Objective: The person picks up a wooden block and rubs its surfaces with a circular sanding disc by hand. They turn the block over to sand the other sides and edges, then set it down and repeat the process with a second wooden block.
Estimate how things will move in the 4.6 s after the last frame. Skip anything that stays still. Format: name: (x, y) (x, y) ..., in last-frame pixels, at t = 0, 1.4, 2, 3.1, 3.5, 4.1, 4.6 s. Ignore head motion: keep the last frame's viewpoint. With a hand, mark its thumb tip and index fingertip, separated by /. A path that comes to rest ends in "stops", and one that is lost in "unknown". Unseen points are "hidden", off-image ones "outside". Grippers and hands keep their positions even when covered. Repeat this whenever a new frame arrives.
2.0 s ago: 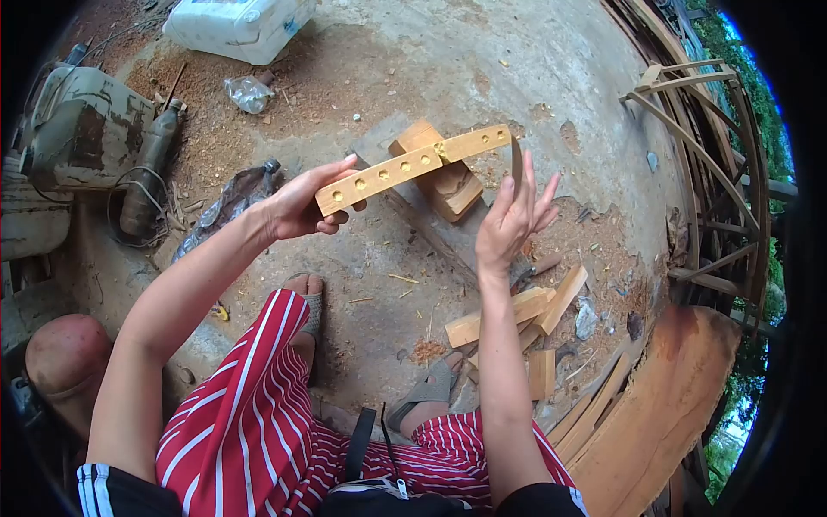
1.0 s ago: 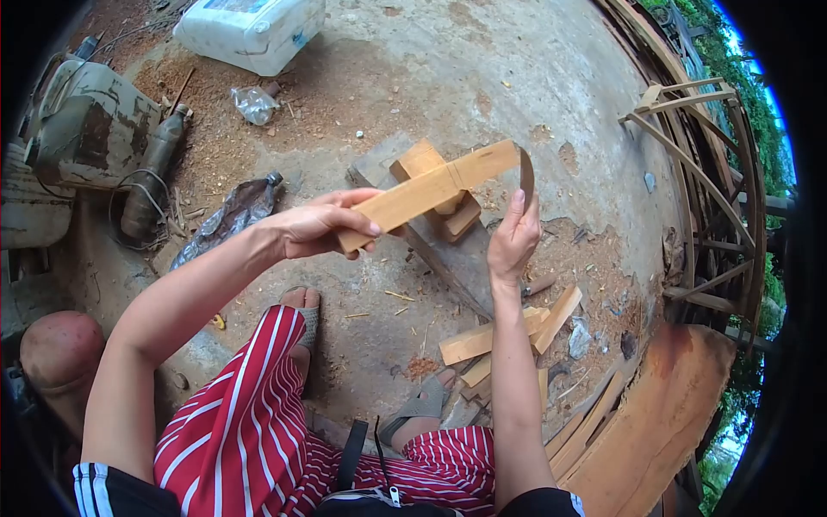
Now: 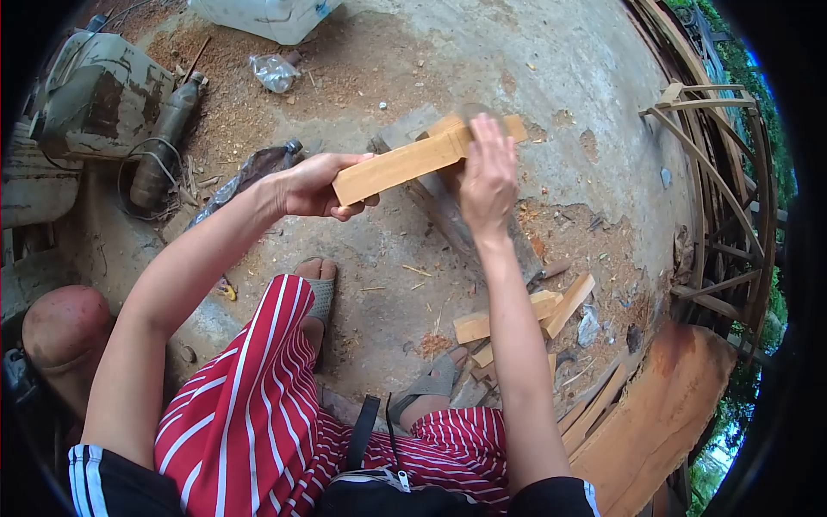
wooden block with drilled holes: (430, 155) (423, 166) (433, 163) (462, 164) (455, 170) (450, 172) (452, 102)
circular sanding disc: (476, 129) (510, 144) (514, 155) (413, 165) (500, 150) (537, 247) (498, 280)
left hand: (371, 153)/(384, 179) (380, 133)/(401, 174) (382, 154)/(400, 170) (397, 203)/(402, 179) (407, 208)/(413, 180) (403, 210)/(408, 184) (405, 159)/(406, 122)
right hand: (472, 144)/(473, 119) (496, 162)/(503, 137) (501, 173)/(506, 146) (427, 186)/(421, 159) (491, 178)/(496, 152) (566, 256)/(583, 237) (517, 279)/(516, 273)

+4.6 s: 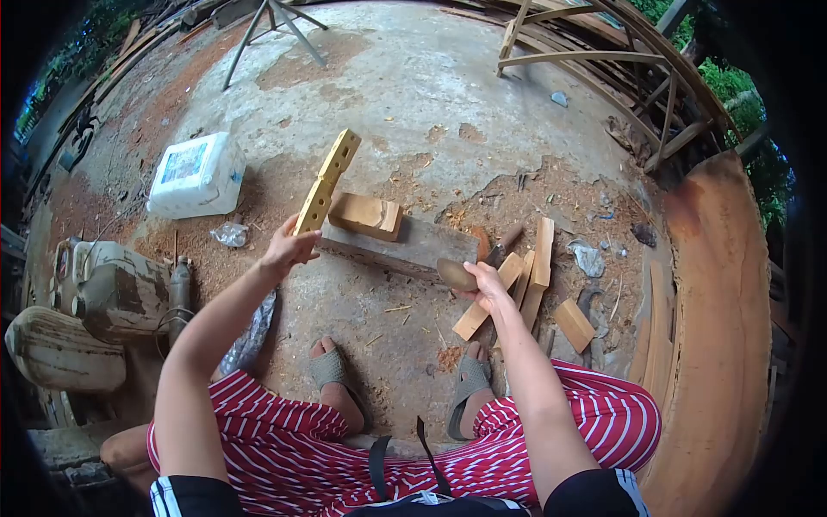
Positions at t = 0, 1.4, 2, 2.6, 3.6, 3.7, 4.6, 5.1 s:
wooden block with drilled holes: (324, 185) (456, 246) (432, 257) (427, 256) (420, 262) (422, 259) (430, 257) (434, 260)
circular sanding disc: (456, 274) (511, 252) (406, 280) (409, 278) (457, 221) (460, 217) (460, 219) (416, 280)
left hand: (319, 234)/(311, 214) (440, 279)/(435, 264) (368, 278)/(388, 281) (371, 289)/(388, 285) (379, 289)/(397, 286) (378, 285)/(397, 283) (399, 277)/(420, 273) (388, 286)/(406, 292)
right hand: (465, 262)/(469, 260) (520, 251)/(529, 246) (417, 285)/(407, 274) (419, 293)/(405, 283) (457, 232)/(453, 221) (460, 226)/(458, 218) (474, 227)/(472, 216) (427, 295)/(414, 281)

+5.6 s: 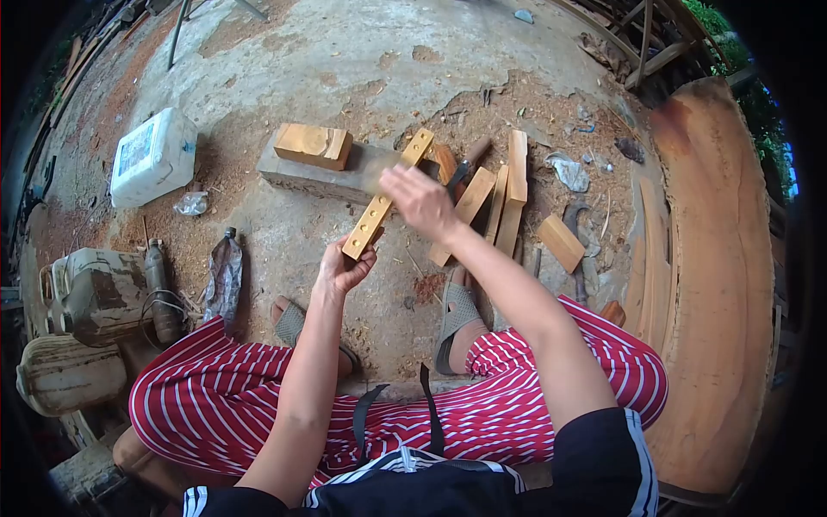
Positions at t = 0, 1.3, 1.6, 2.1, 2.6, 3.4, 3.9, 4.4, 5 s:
wooden block with drilled holes: (386, 194) (383, 188) (387, 189) (389, 180) (384, 188) (383, 192) (386, 184) (387, 181) (388, 177)
circular sanding disc: (384, 177) (380, 166) (416, 136) (387, 179) (370, 196) (419, 143) (361, 210) (418, 141) (369, 185)
left hand: (354, 236)/(371, 227) (348, 227)/(365, 218) (344, 216)/(376, 211) (344, 209)/(367, 209) (340, 226)/(358, 225) (364, 220)/(365, 213) (333, 223)/(347, 218) unknown
right hand: (396, 192)/(383, 180) (386, 179)/(379, 171) (418, 152)/(415, 138) (390, 195)/(382, 180) (377, 215)/(368, 198) (423, 149)/(423, 137) (365, 231)/(356, 214) (415, 149)/(414, 136) (373, 204)/(361, 189)

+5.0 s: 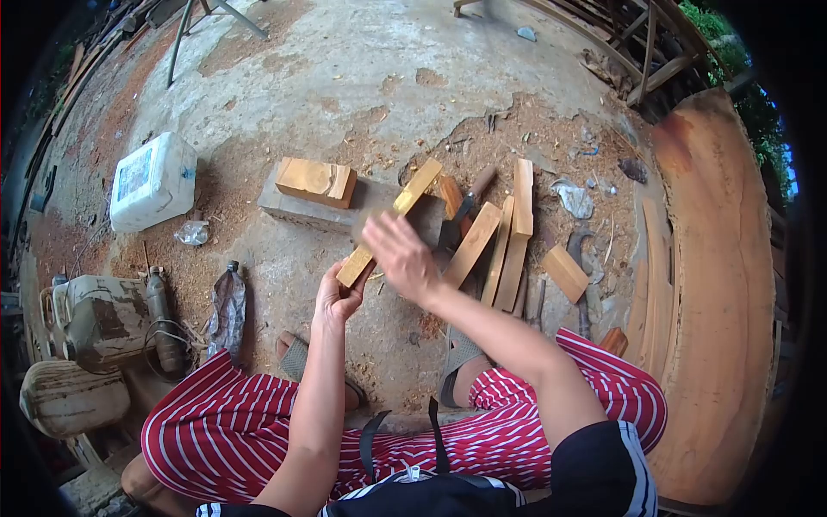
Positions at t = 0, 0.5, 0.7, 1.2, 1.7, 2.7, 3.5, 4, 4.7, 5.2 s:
wooden block with drilled holes: (393, 215) (391, 227) (395, 231) (390, 226) (385, 232) (385, 229) (388, 222) (392, 222) (385, 229) (391, 228)
circular sanding disc: (375, 226) (425, 170) (436, 172) (405, 207) (420, 184) (423, 180) (358, 262) (361, 271) (418, 179) (422, 181)
left hand: (344, 257)/(358, 256) (352, 257)/(383, 246) (369, 262)/(376, 241) (346, 260)/(356, 247) (341, 256)/(358, 247) (347, 264)/(371, 256) (340, 255)/(360, 250) (342, 265)/(360, 259) (343, 258)/(365, 254) (372, 271)/(373, 242)
right hand: (379, 246)/(367, 231) (420, 183)/(421, 164) (435, 175)/(433, 164) (404, 223)/(394, 208) (420, 196)/(416, 181) (421, 190)/(419, 176) (365, 282)/(351, 265) (376, 289)/(356, 276) (417, 194)/(416, 177) (426, 187)/(424, 172)

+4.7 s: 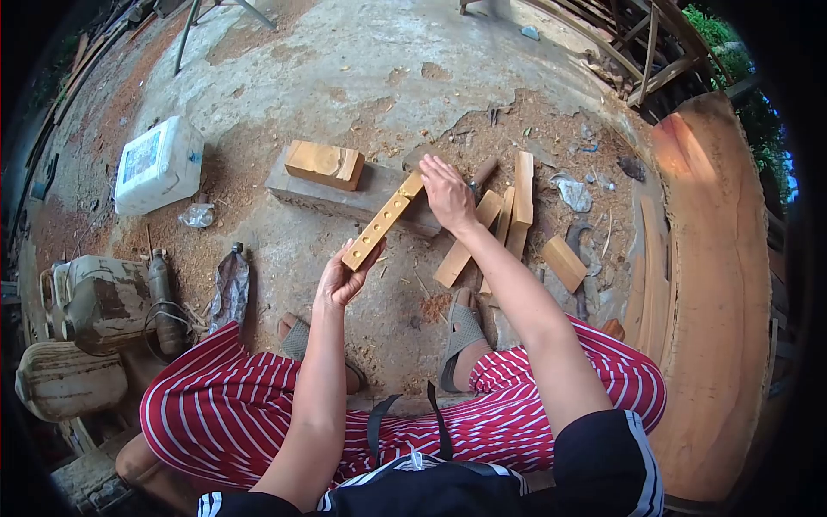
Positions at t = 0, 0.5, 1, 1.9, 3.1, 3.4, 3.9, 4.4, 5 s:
circular sanding disc: (424, 164) (428, 165) (429, 175) (364, 236) (393, 184) (379, 203) (358, 244) (419, 182) (389, 203)
left hand: (349, 238)/(371, 235) (378, 249)/(379, 223) (345, 243)/(366, 239) (341, 239)/(355, 235) (341, 243)/(356, 241) (343, 240)/(355, 237) (344, 246)/(354, 238) (375, 242)/(371, 223) (375, 246)/(375, 230)
right hand: (423, 178)/(422, 162) (431, 171)/(430, 157) (426, 186)/(426, 173) (371, 251)/(356, 237) (399, 202)/(387, 186) (384, 225)/(373, 208) (366, 265)/(351, 247) (425, 198)/(420, 183) (391, 216)/(385, 201)

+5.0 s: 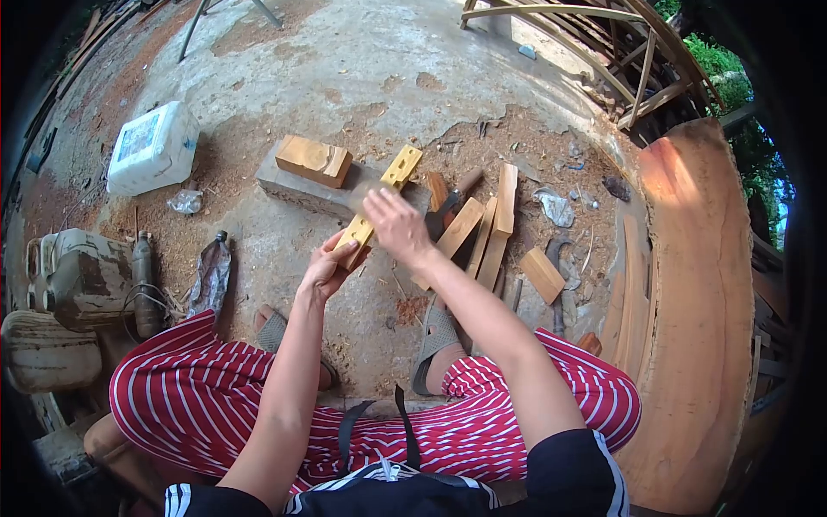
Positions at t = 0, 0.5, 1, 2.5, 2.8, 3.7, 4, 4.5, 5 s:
wooden block with drilled holes: (379, 203) (371, 209) (371, 209) (380, 204) (367, 213) (372, 208) (370, 203) (363, 211) (376, 205)
circular sanding disc: (372, 202) (412, 170) (413, 168) (341, 240) (399, 161) (410, 162) (409, 160) (400, 164) (423, 161)
left hand: (356, 242)/(356, 227) (412, 442)/(440, 443) outside (333, 241)/(352, 236) (334, 239)/(355, 233) (334, 233)/(362, 231) (359, 241)/(352, 215) (325, 230)/(340, 232) (337, 236)/(347, 237)
right hand: (373, 214)/(368, 199) (405, 180)/(410, 164) (410, 183)/(413, 165) (355, 241)/(348, 224) (397, 171)/(396, 157) (419, 159)/(420, 152) (412, 170)/(409, 154) (403, 176)/(396, 162) (431, 167)/(432, 168)

